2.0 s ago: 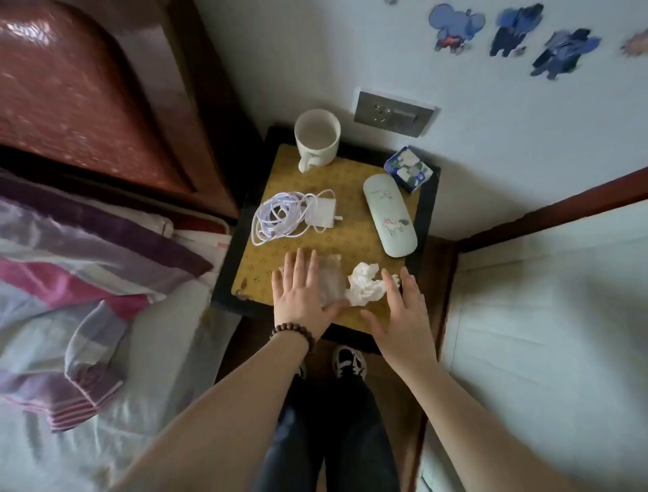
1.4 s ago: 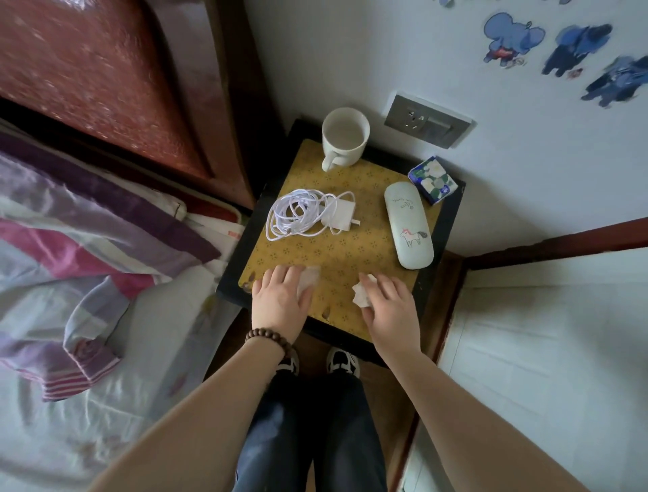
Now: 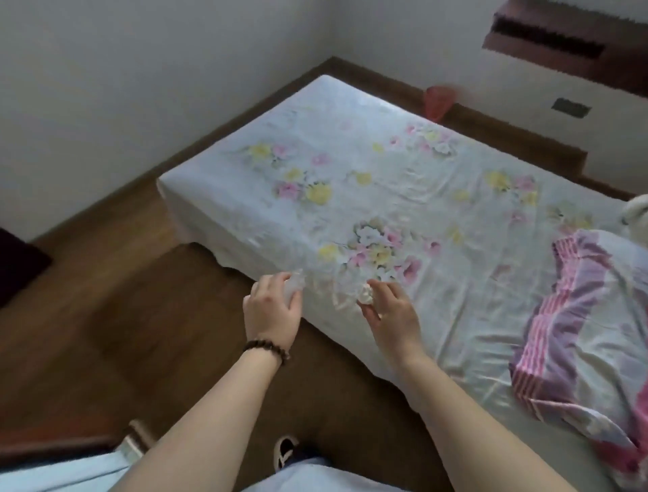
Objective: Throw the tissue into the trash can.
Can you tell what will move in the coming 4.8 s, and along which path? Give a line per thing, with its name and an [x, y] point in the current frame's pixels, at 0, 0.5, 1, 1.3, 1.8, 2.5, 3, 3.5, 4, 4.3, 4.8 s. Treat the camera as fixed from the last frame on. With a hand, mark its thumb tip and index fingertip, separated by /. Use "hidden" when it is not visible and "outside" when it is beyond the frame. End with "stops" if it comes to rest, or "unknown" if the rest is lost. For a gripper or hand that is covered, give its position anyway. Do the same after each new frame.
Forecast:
clear plastic wrapper: [294, 284] [102, 258] [38, 150] [17, 123] [11, 64] [159, 17] outside outside outside outside [437, 1]
crumpled white tissue: [366, 294] [191, 227] [127, 137] [97, 112] [74, 68] [187, 27] [251, 1] outside outside outside outside
left hand: [297, 291]/[290, 279] [104, 263]/[95, 253] [39, 150]/[30, 145] [19, 126]/[10, 119] [6, 62]/[5, 58] [155, 17]/[157, 13] outside outside outside outside outside
right hand: [361, 301]/[368, 281] [186, 234]/[187, 220] [120, 136]/[120, 128] [92, 113]/[90, 104] [66, 66]/[73, 64] [187, 31]/[194, 31] [252, 11]/[258, 9] outside outside outside [436, 15]/[441, 17]

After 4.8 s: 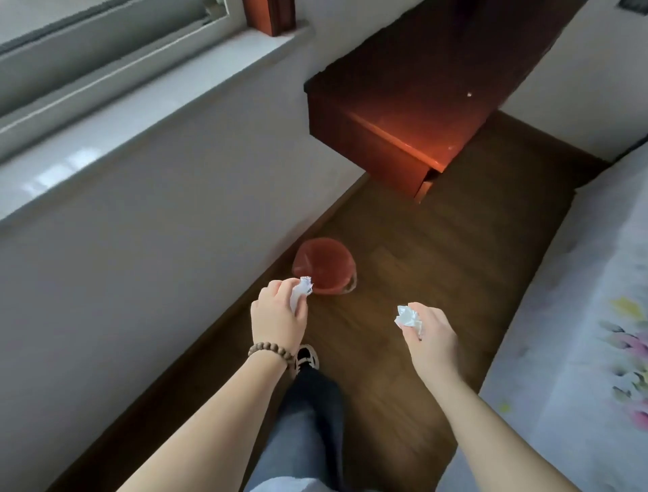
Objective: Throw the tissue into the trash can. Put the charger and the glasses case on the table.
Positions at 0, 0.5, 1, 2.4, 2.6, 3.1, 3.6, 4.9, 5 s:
clear plastic wrapper: [301, 290] [322, 242] [321, 246] hidden hidden hidden hidden hidden hidden
crumpled white tissue: [408, 319] [360, 242] [338, 239] hidden [358, 242] hidden hidden hidden hidden
left hand: [301, 296]/[299, 284] [321, 241]/[317, 238] [308, 249]/[293, 240] [454, 224]/[449, 190] [479, 281]/[485, 241] outside outside unknown
right hand: [407, 323]/[409, 307] [363, 256]/[363, 245] [335, 249]/[339, 239] [520, 261]/[533, 262] [535, 341]/[550, 346] outside unknown

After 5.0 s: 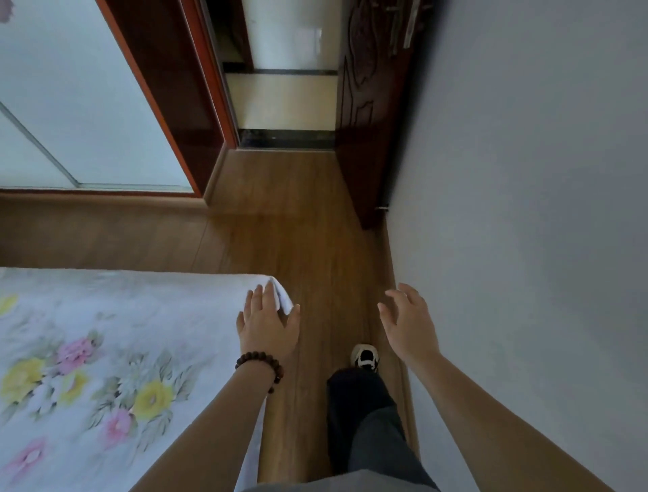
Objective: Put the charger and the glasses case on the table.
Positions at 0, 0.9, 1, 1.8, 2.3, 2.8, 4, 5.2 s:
left hand: [294, 303]/[268, 281] [233, 153]/[205, 153] [213, 149]/[186, 150] [53, 131]/[23, 139] outside outside outside outside
right hand: [381, 303]/[387, 291] [290, 143]/[289, 142] [267, 135]/[266, 135] [108, 114]/[109, 117] outside outside outside outside

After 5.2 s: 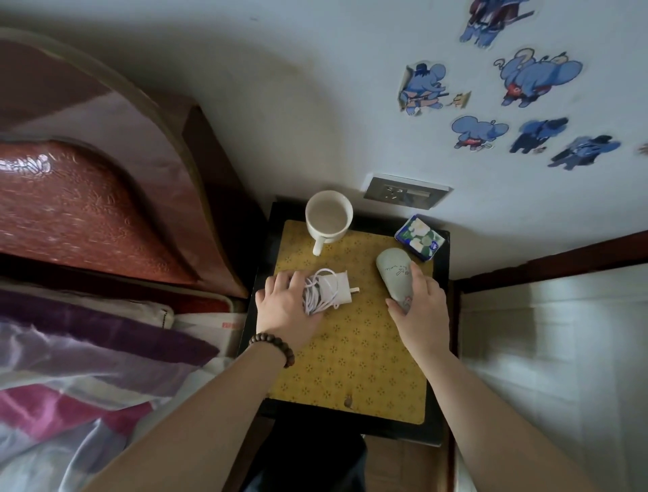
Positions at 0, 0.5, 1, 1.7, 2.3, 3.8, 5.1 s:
white charger with coiled cable: [324, 291] [259, 325] outside hidden hidden hidden hidden
pale green glasses case: [397, 277] [393, 285] [254, 355] hidden hidden hidden hidden
left hand: [323, 304]/[307, 270] [265, 343]/[227, 298] outside unknown
right hand: [385, 297]/[415, 260] [382, 325]/[423, 253] [260, 429]/[256, 299] unknown

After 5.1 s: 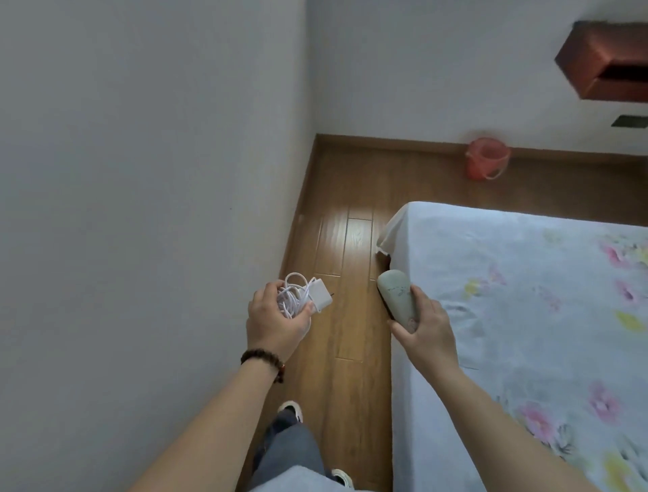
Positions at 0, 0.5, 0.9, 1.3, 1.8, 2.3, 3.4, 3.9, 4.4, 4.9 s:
white charger with coiled cable: [302, 297] [324, 174] [358, 128] [412, 93] [506, 79] [612, 69] outside [614, 44] [616, 38] [599, 47]
pale green glasses case: [398, 299] [387, 162] [415, 114] [462, 87] [548, 79] [646, 73] outside outside outside outside
left hand: [311, 303]/[288, 287] [328, 155]/[315, 146] [363, 103]/[354, 94] [420, 68]/[414, 59] [516, 51]/[514, 45] [626, 40]/[625, 34] outside outside/[638, 13] outside outside/[645, 16]
right hand: [392, 320]/[413, 283] [380, 177]/[401, 159] [407, 128]/[430, 112] [451, 99]/[475, 87] [532, 89]/[564, 80] [627, 82]/outside outside outside outside outside

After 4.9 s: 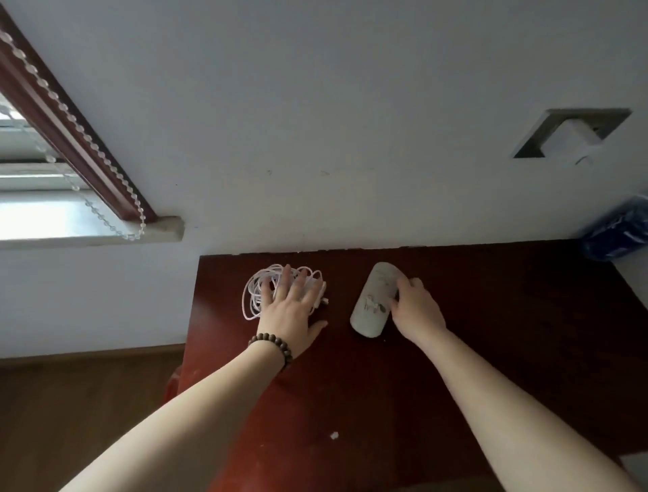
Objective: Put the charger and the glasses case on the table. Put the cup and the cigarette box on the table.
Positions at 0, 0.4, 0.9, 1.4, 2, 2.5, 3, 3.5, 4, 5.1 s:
white charger with coiled cable: [281, 290] [284, 290] [272, 273] [277, 269] [287, 267] [270, 266] [270, 266] hidden hidden hidden
pale green glasses case: [375, 299] [365, 296] [355, 274] [364, 257] [369, 262] [373, 275] hidden hidden hidden hidden
left hand: [324, 321]/[318, 277] [333, 332]/[314, 290] [305, 302]/[285, 263] [307, 268]/[265, 250] [314, 270]/[266, 244] [218, 379]/[156, 366] outside unknown
right hand: [389, 296]/[398, 271] [355, 309]/[368, 277] [356, 292]/[359, 268] [355, 288]/[352, 260] [354, 288]/[359, 254] [282, 343]/[277, 306] outside outside outside unknown

